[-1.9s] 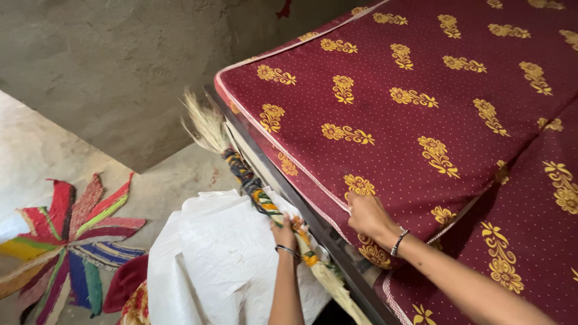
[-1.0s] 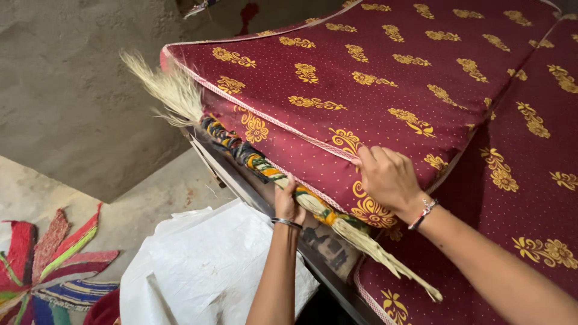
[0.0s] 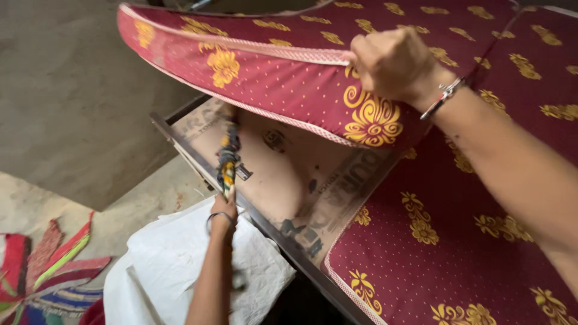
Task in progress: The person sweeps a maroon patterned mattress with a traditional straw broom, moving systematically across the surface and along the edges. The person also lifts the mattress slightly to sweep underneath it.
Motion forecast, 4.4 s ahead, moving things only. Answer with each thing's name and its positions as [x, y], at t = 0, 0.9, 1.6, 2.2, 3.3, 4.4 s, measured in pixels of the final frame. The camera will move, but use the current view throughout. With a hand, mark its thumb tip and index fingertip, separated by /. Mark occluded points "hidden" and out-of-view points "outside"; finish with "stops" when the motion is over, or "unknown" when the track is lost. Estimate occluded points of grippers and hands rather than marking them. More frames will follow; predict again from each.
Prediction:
straw broom with cloth-wrapped handle: [228, 173] [193, 210] [171, 159] [123, 130] [204, 207] [173, 174]
maroon mattress with gold flowers: [334, 45] [358, 59] [322, 63] [327, 57] [343, 81] [333, 71]
left hand: [235, 190]/[229, 198] [191, 212]/[184, 212] [173, 170]/[174, 171] [121, 147]/[121, 148] [197, 218]/[190, 221] [164, 183]/[157, 194]
right hand: [351, 54]/[372, 62] [351, 77]/[363, 80] [350, 103]/[363, 111] [356, 110]/[368, 118] [358, 116]/[368, 125] [341, 133]/[349, 137]

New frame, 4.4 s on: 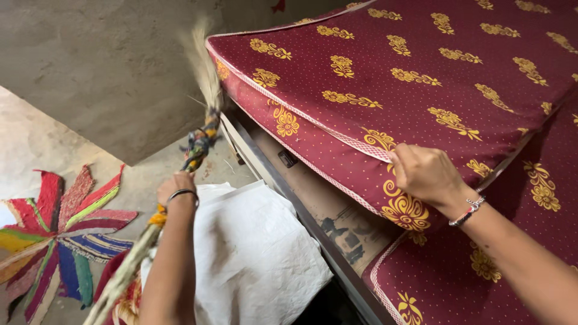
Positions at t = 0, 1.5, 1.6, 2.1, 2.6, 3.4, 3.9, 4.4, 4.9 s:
straw broom with cloth-wrapped handle: [192, 161] [185, 184] [183, 182] [284, 176] [272, 184] [276, 190] [337, 241] [389, 264] [414, 307]
maroon mattress with gold flowers: [402, 86] [389, 100] [387, 101] [394, 96] stops
left hand: [181, 169]/[173, 179] [190, 204]/[189, 220] [192, 201]/[199, 215] [272, 211]/[269, 196] [226, 233]/[218, 230] [223, 235]/[216, 231] [289, 222]/[280, 217] [330, 237]/[319, 235] [329, 261]/[324, 260]
right hand: [394, 156]/[401, 162] [344, 228]/[349, 213] [334, 215]/[342, 205] [299, 192]/[302, 187] [291, 207]/[295, 209] [290, 204]/[294, 207] [380, 277]/[378, 270] [447, 317]/[440, 298] outside

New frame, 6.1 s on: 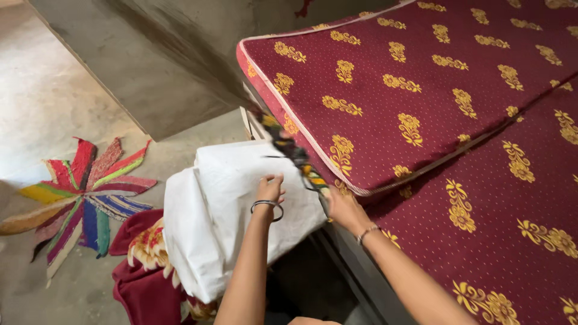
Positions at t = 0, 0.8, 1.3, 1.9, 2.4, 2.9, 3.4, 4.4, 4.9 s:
straw broom with cloth-wrapped handle: [303, 162] [272, 121] [274, 138] [298, 134] [317, 149] [323, 149] [324, 151] [263, 135] [260, 122]
maroon mattress with gold flowers: [397, 88] [397, 88] [397, 88] [409, 69] [417, 80] [420, 80] [416, 80] [380, 80] [368, 83]
left hand: [282, 175]/[274, 177] [258, 153]/[253, 158] [289, 143]/[284, 146] [309, 137]/[301, 142] [329, 158]/[311, 154] [330, 154]/[318, 156] [329, 157]/[320, 160] [284, 130]/[274, 144] [280, 115]/[268, 132]
right hand: [329, 196]/[331, 192] [294, 148]/[298, 149] [298, 162]/[299, 159] [397, 169]/[396, 187] [402, 189]/[402, 207] [372, 178]/[385, 183] [358, 193]/[369, 189] [282, 126]/[284, 116] [286, 122]/[288, 120]

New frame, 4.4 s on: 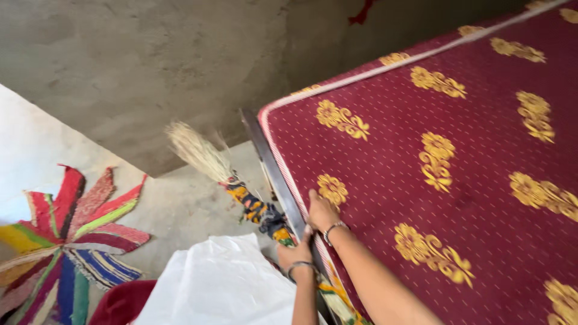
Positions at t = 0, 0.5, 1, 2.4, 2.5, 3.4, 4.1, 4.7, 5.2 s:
straw broom with cloth-wrapped handle: [278, 230] [275, 211] [280, 205] [393, 307] outside outside outside outside outside
maroon mattress with gold flowers: [479, 172] [455, 172] [436, 171] outside outside outside outside outside outside
left hand: [310, 229]/[293, 246] [308, 208]/[286, 227] [313, 213]/[291, 222] [422, 307]/[405, 309] outside outside outside outside/[522, 310] outside
right hand: [308, 216]/[313, 199] [315, 215]/[320, 208] [287, 170]/[296, 149] outside outside outside outside outside outside

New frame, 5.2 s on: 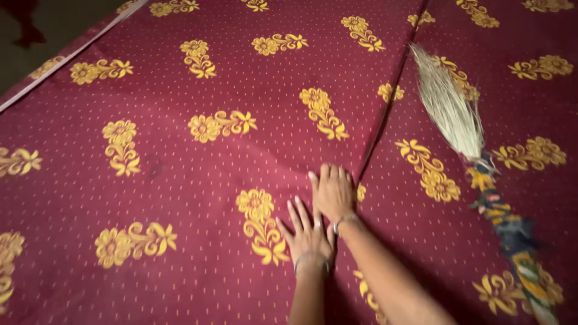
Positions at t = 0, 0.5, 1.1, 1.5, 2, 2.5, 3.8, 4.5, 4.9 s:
straw broom with cloth-wrapped handle: [519, 248] [519, 248] [519, 248] [519, 248] [519, 248] [519, 248] [432, 253] outside [346, 157]
maroon mattress with gold flowers: [222, 122] [221, 152] [222, 151] [156, 187] [6, 305] outside outside stops
left hand: [332, 226]/[312, 202] [338, 276]/[313, 248] [336, 268]/[315, 240] [294, 311]/[273, 271] outside outside outside outside outside
right hand: [311, 173]/[323, 170] [316, 213]/[329, 212] [350, 160]/[363, 158] [281, 270]/[291, 242] outside outside outside outside outside

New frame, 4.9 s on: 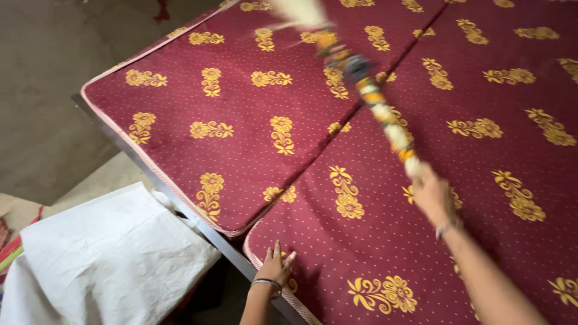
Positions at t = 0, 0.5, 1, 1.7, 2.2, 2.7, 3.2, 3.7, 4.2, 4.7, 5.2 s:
straw broom with cloth-wrapped handle: [364, 81] [237, 166] [429, 162] [312, 253] [387, 288] [517, 298] outside [449, 239] [388, 166] outside [543, 116]
left hand: [289, 262]/[293, 249] [282, 248]/[259, 235] [284, 249]/[268, 230] [339, 274]/[329, 262] [353, 270]/[347, 264] [377, 279]/[369, 273] [374, 272]/[364, 267] [340, 228]/[332, 220] [347, 188]/[338, 184] [355, 186]/[344, 185] [353, 181]/[346, 179]
right hand: [410, 178]/[412, 169] [305, 207]/[308, 204] [435, 279]/[442, 269] outside outside/[399, 315] outside/[484, 323] outside [445, 266]/[440, 269] [402, 188]/[400, 187] [505, 152]/[507, 159] [539, 122]/[537, 126]

